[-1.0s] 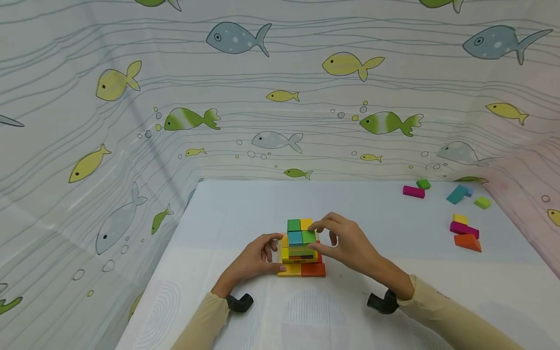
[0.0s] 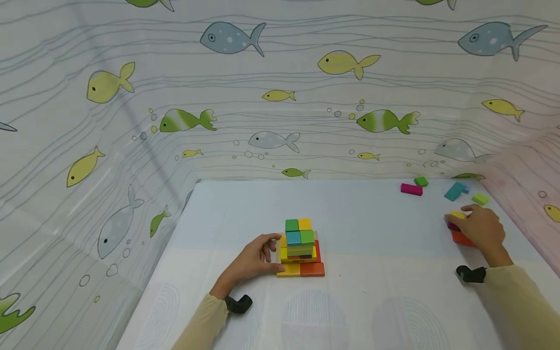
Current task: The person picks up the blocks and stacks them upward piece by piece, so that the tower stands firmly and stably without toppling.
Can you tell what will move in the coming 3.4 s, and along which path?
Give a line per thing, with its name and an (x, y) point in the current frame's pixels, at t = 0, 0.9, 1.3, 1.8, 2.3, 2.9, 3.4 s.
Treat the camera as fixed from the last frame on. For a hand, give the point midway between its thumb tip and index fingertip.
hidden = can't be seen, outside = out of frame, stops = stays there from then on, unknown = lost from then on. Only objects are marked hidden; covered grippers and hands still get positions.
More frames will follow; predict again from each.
yellow cube block: (457, 215) (440, 204) (401, 198) (340, 204) (302, 219) (291, 225) (291, 225)
right hand: (457, 216) (438, 207) (399, 201) (339, 206) (298, 222) (302, 216) (404, 180)

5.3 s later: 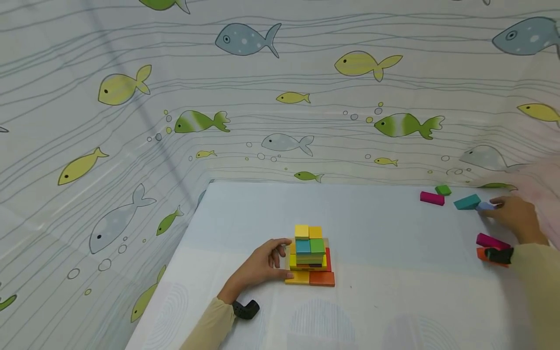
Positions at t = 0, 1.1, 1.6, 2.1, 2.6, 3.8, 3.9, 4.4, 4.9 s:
light blue cube block: (486, 206) (418, 196) (365, 208) (326, 223) (315, 230) stops
green cube block: (443, 191) (443, 191) (443, 191) (443, 191) (443, 191) (441, 189) (438, 190) (429, 193) (413, 199)
magenta rectangular block: (432, 198) (432, 198) (432, 198) (432, 198) (432, 198) (432, 198) (432, 198) (428, 202) (419, 212)
right hand: (486, 211) (418, 199) (363, 212) (324, 227) (311, 233) (441, 190) (440, 192) (428, 193) (414, 200)

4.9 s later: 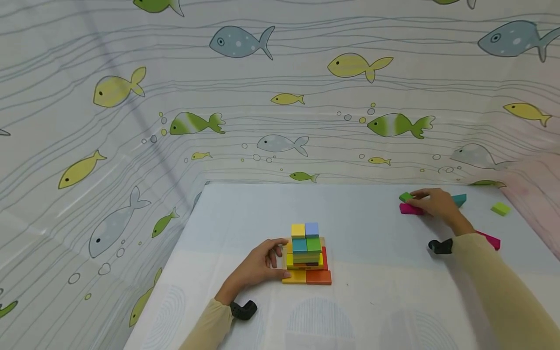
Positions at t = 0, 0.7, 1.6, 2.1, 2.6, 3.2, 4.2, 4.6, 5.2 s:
green cube block: (406, 197) (391, 191) (324, 229) (301, 243) stops
lime green cube block: (501, 209) (501, 209) (501, 209) (501, 209) (501, 209) (501, 209) (498, 209) (494, 209) (474, 203)
right hand: (407, 199) (389, 194) (322, 234) (298, 247) (302, 244) (414, 195) (502, 216) (500, 217) (478, 207)

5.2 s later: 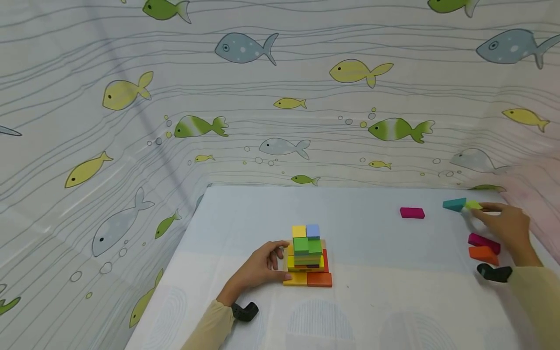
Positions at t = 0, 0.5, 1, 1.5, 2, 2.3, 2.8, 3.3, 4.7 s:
lime green cube block: (473, 206) (433, 207) (381, 217) (342, 231) (319, 243) stops
magenta rectangular block: (412, 213) (412, 213) (412, 213) (412, 213) (412, 213) (412, 213) (412, 213) (412, 212) (339, 212)
right hand: (478, 210) (434, 209) (381, 220) (341, 234) (318, 247) (318, 249) (366, 211) (412, 213) (341, 216)

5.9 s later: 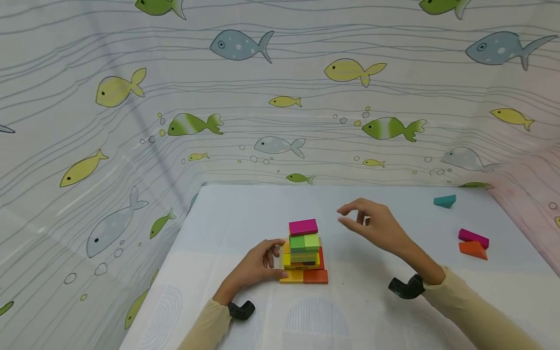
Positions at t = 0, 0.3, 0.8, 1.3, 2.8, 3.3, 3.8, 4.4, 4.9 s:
magenta rectangular block: (473, 238) (473, 238) (472, 236) (473, 237) (390, 219) (350, 226) (317, 237) (306, 237) (305, 237)
right hand: (337, 218) (409, 214) (481, 234) (484, 240) (393, 225) (353, 230) (322, 240) (309, 241) (339, 213)

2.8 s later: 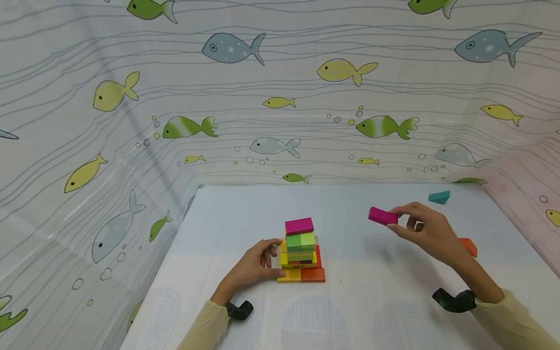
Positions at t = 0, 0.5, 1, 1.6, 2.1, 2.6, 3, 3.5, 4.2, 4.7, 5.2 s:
magenta rectangular block: (383, 217) (344, 224) (312, 236) (301, 237) stops
teal trapezoid block: (439, 197) (439, 197) (439, 197) (439, 197) (439, 197) (439, 197) (439, 196) (433, 198) (427, 202) (422, 201) (396, 189)
right hand: (386, 223) (347, 228) (316, 238) (304, 240) (334, 211) (415, 188) (448, 192) (436, 202) (425, 204) (424, 205) (398, 191)

